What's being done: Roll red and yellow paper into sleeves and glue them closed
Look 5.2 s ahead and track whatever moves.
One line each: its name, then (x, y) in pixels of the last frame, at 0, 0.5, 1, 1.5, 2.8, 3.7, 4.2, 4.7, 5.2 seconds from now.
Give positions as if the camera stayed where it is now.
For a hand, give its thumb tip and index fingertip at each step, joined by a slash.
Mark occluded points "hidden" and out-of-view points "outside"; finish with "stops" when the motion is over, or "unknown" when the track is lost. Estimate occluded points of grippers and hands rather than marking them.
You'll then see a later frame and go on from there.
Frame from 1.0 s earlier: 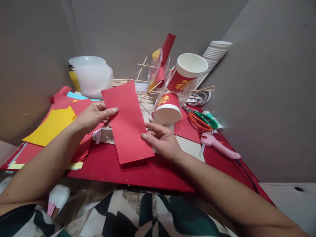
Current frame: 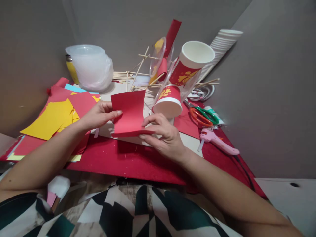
red paper sheet: (129, 117) (136, 128) (138, 128) (136, 127) (144, 119) (144, 121) (143, 117) (144, 120) (146, 119)
left hand: (126, 114)/(120, 118) (127, 126)/(135, 118) (126, 128)/(134, 128) (126, 126)/(133, 121) (135, 124)/(130, 134) (135, 120)/(126, 134) (133, 119)/(121, 135) (134, 118)/(123, 133) (135, 122)/(133, 128)
right hand: (140, 134)/(138, 136) (143, 127)/(142, 135) (145, 128)/(142, 132) (152, 116)/(148, 120) (155, 127)/(150, 128) (158, 122)/(158, 126) (157, 120)/(158, 132) (155, 124)/(159, 133) (158, 124)/(160, 133)

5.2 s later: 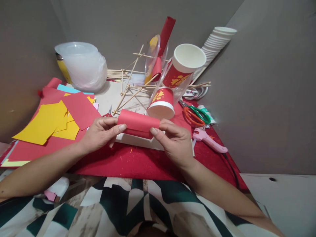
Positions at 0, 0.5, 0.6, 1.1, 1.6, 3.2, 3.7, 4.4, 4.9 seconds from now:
red paper sheet: (139, 124) (139, 121) (140, 124) (144, 139) (143, 133) (124, 107) (124, 105) (125, 110) (125, 108)
red and white paper cup: (224, 32) (224, 32) (224, 32) (224, 32) (224, 32) (224, 32) (219, 29) (223, 22) outside
left hand: (128, 128)/(126, 133) (123, 133)/(125, 137) (122, 139)/(128, 142) (116, 152)/(119, 155) (120, 148)/(124, 146) (115, 116)/(117, 122) (118, 112)/(121, 112) (117, 113)/(118, 114) (117, 113)/(117, 117)
right hand: (150, 130)/(153, 138) (152, 133)/(150, 137) (152, 136)/(149, 138) (156, 144)/(151, 144) (154, 143)/(148, 140) (235, 16)/(237, 13) (223, 18)/(220, 24) (229, 11)/(226, 17) outside

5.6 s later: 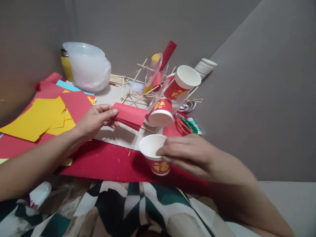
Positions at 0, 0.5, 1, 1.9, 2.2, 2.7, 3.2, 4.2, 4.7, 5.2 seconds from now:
red paper sheet: (128, 116) (125, 111) (134, 119) (139, 124) (139, 124) (139, 125) (138, 125) (151, 117) (162, 119) (157, 118)
red and white paper cup: (156, 155) (138, 141) (119, 167) (119, 167) (119, 167) (119, 167) (119, 167) (119, 167) (119, 167) (125, 167)
left hand: (120, 112)/(118, 116) (115, 108)/(114, 112) (126, 116)/(124, 120) (130, 122)/(128, 128) (131, 129)/(127, 137) (135, 132)/(128, 140) (135, 130)/(129, 138) (121, 113)/(122, 108) (110, 145)/(121, 139) (109, 156)/(126, 155)
right hand: (168, 158)/(160, 160) (148, 142)/(141, 134) (143, 135)/(141, 134) (148, 132)/(153, 147) (149, 131)/(152, 145) (148, 133)/(146, 135) (148, 134)/(145, 136) (166, 132)/(169, 143) (170, 135)/(173, 146) (169, 134)/(171, 145)

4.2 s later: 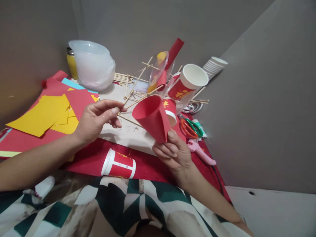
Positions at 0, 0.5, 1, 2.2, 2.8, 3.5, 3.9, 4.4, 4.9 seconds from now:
red paper sheet: (153, 117) (164, 119) (159, 118) (162, 114) (166, 112) (156, 114) (152, 115) (154, 115) (144, 124)
red and white paper cup: (119, 165) (119, 165) (124, 166) (121, 110) (116, 104) (130, 140) (131, 145) (136, 152) (136, 152)
left hand: (122, 112)/(124, 107) (111, 143)/(122, 138) (109, 154)/(126, 154) (118, 117)/(115, 116) (120, 116)/(117, 117) (126, 132)/(115, 139) (128, 136)/(114, 140) (126, 116)/(120, 122) (129, 143)/(137, 121)
right hand: (167, 132)/(171, 144) (172, 136)/(174, 147) (171, 135)/(173, 146) (170, 132)/(175, 145) (173, 132)/(174, 141) (164, 135)/(165, 142) (163, 135)/(165, 142) (164, 134)/(166, 143) (154, 144)/(152, 147)

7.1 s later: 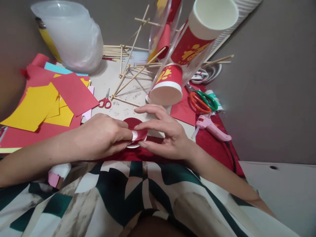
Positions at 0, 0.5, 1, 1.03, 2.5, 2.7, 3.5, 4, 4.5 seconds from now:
red paper sheet: (136, 130) (136, 131) (135, 131) (135, 132) (144, 136) (148, 135) (146, 138) (147, 138) (143, 127)
red and white paper cup: (133, 139) (133, 139) (133, 139) (133, 139) (133, 139) (133, 139) (133, 139) (139, 141) (140, 135)
right hand: (140, 141)/(136, 133) (142, 143)/(138, 142) (143, 144)/(139, 144) (143, 144)/(138, 144) (149, 128)/(143, 124) (154, 125)/(147, 126) (155, 127)/(147, 126) (154, 127)/(147, 127) (161, 135)/(153, 125)

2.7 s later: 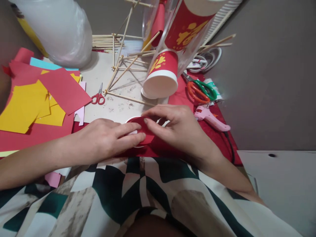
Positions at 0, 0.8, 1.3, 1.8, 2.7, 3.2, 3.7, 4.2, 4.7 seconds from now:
red paper sheet: (142, 130) (140, 133) (140, 134) (136, 122) (135, 130) (137, 132) (136, 131) (159, 103) (154, 97)
red and white paper cup: (134, 130) (134, 130) (133, 137) (133, 131) (130, 136) stops
left hand: (131, 147)/(142, 137) (120, 144)/(140, 114) (125, 147)/(144, 107) (127, 142)/(142, 106) (132, 144)/(136, 144) (134, 147)/(134, 147) (135, 149)/(137, 144) (101, 101)/(105, 97) (125, 131)/(122, 123)
right hand: (148, 120)/(140, 122) (149, 121)/(140, 122) (147, 122)/(140, 122) (154, 130)/(146, 120) (148, 139)/(143, 139) (148, 140)/(146, 143) (145, 145)/(137, 144) (189, 109)/(188, 108) (184, 114)/(184, 125)

